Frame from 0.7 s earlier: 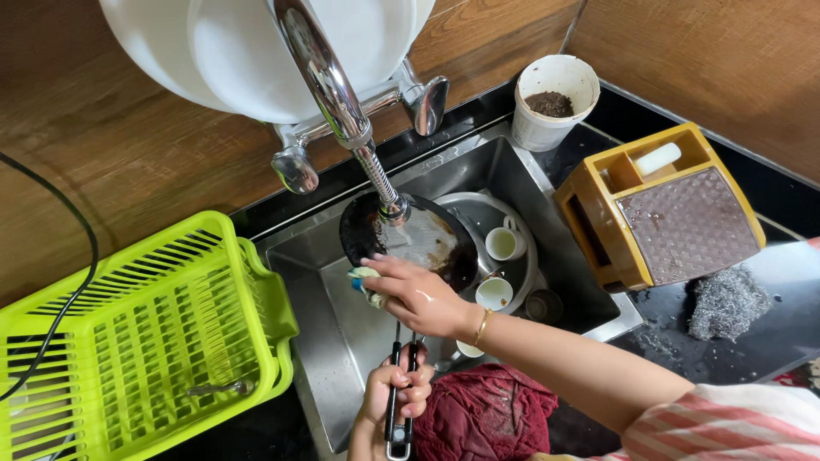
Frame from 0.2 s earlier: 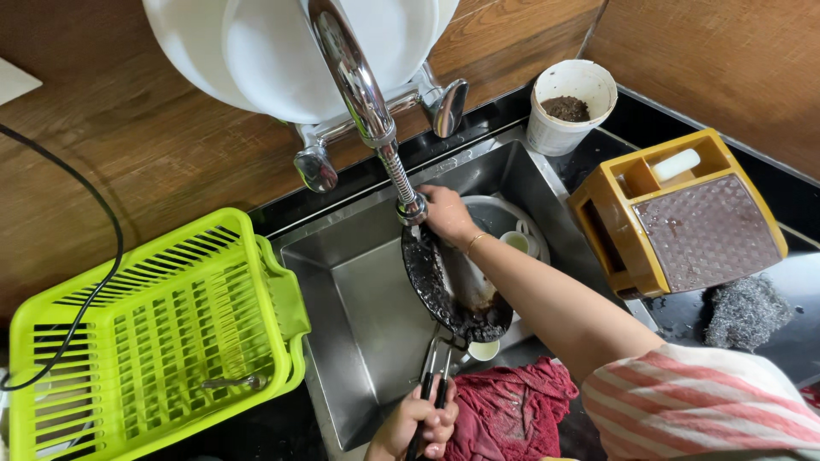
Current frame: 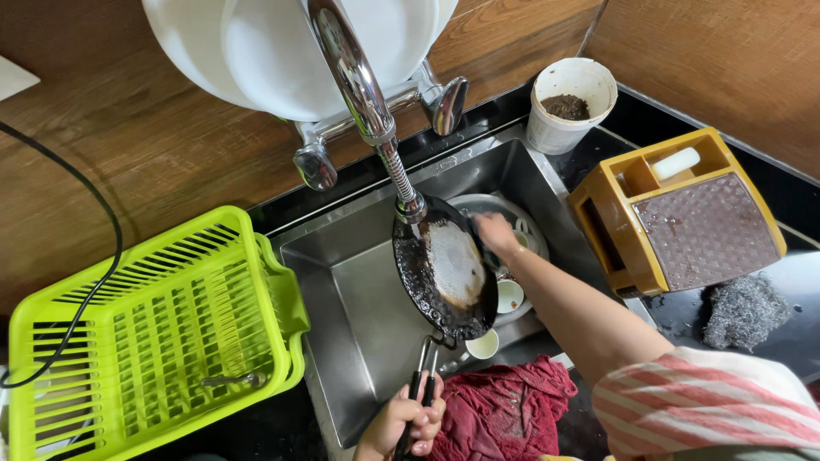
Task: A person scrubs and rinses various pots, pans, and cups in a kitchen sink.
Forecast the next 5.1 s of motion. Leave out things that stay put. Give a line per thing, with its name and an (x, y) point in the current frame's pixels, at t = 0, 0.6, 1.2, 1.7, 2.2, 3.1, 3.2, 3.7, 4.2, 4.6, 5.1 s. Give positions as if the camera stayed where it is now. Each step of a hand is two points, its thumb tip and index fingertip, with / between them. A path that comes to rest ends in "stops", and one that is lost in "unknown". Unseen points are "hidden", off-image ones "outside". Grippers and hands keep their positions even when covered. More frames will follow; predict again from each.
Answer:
black flat pan with handle: (445, 269) (468, 262) (517, 239) (539, 235) (516, 247) (542, 246) (551, 245) (611, 239) (552, 275) (595, 270) (661, 275)
blue-green scrubbing cloth: (474, 273) (540, 265) (572, 317) (581, 318) (553, 330) (581, 332) (587, 334) (639, 334) (586, 366) (627, 374) (696, 388)
left hand: (427, 426)/(439, 396) (402, 387)/(398, 370) (431, 256)/(426, 267) (451, 220)/(442, 237) (432, 241)/(432, 238) (434, 247)/(427, 250) (438, 236)/(432, 251) (395, 220)/(401, 227) (379, 243)/(417, 228) (395, 234)/(403, 233) (422, 232)/(430, 225)
right hand: (473, 217)/(468, 231) (533, 206)/(503, 228) (556, 257)/(555, 245) (573, 263)/(577, 251) (550, 286)/(549, 266) (584, 283)/(586, 263) (591, 281)/(596, 265) (653, 281)/(659, 258) (590, 316)/(594, 294) (628, 327)/(633, 299) (700, 334)/(711, 321)

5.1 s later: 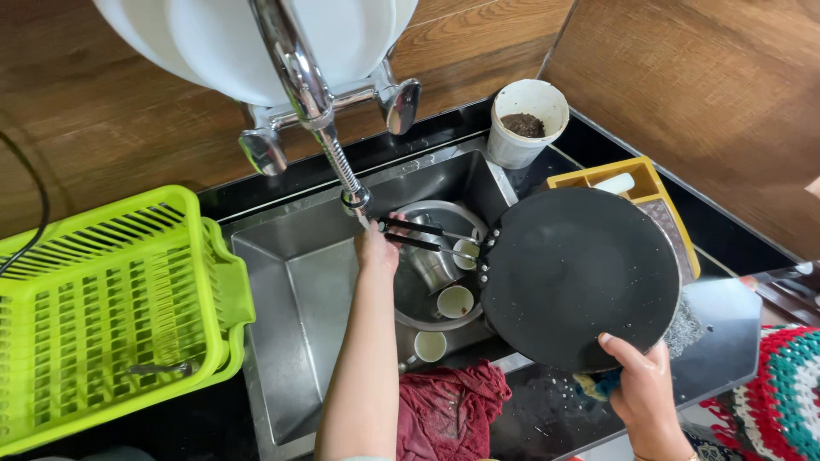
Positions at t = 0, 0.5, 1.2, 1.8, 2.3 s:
black flat pan with handle: (579, 279) (537, 297) (360, 393) outside hidden
blue-green scrubbing cloth: (596, 384) (569, 402) (459, 454) outside outside
left hand: (369, 224)/(379, 218) (331, 229)/(344, 230) (224, 352)/(226, 367) unknown
right hand: (603, 334)/(615, 324) (569, 348)/(572, 318) (411, 421)/(424, 401) outside outside

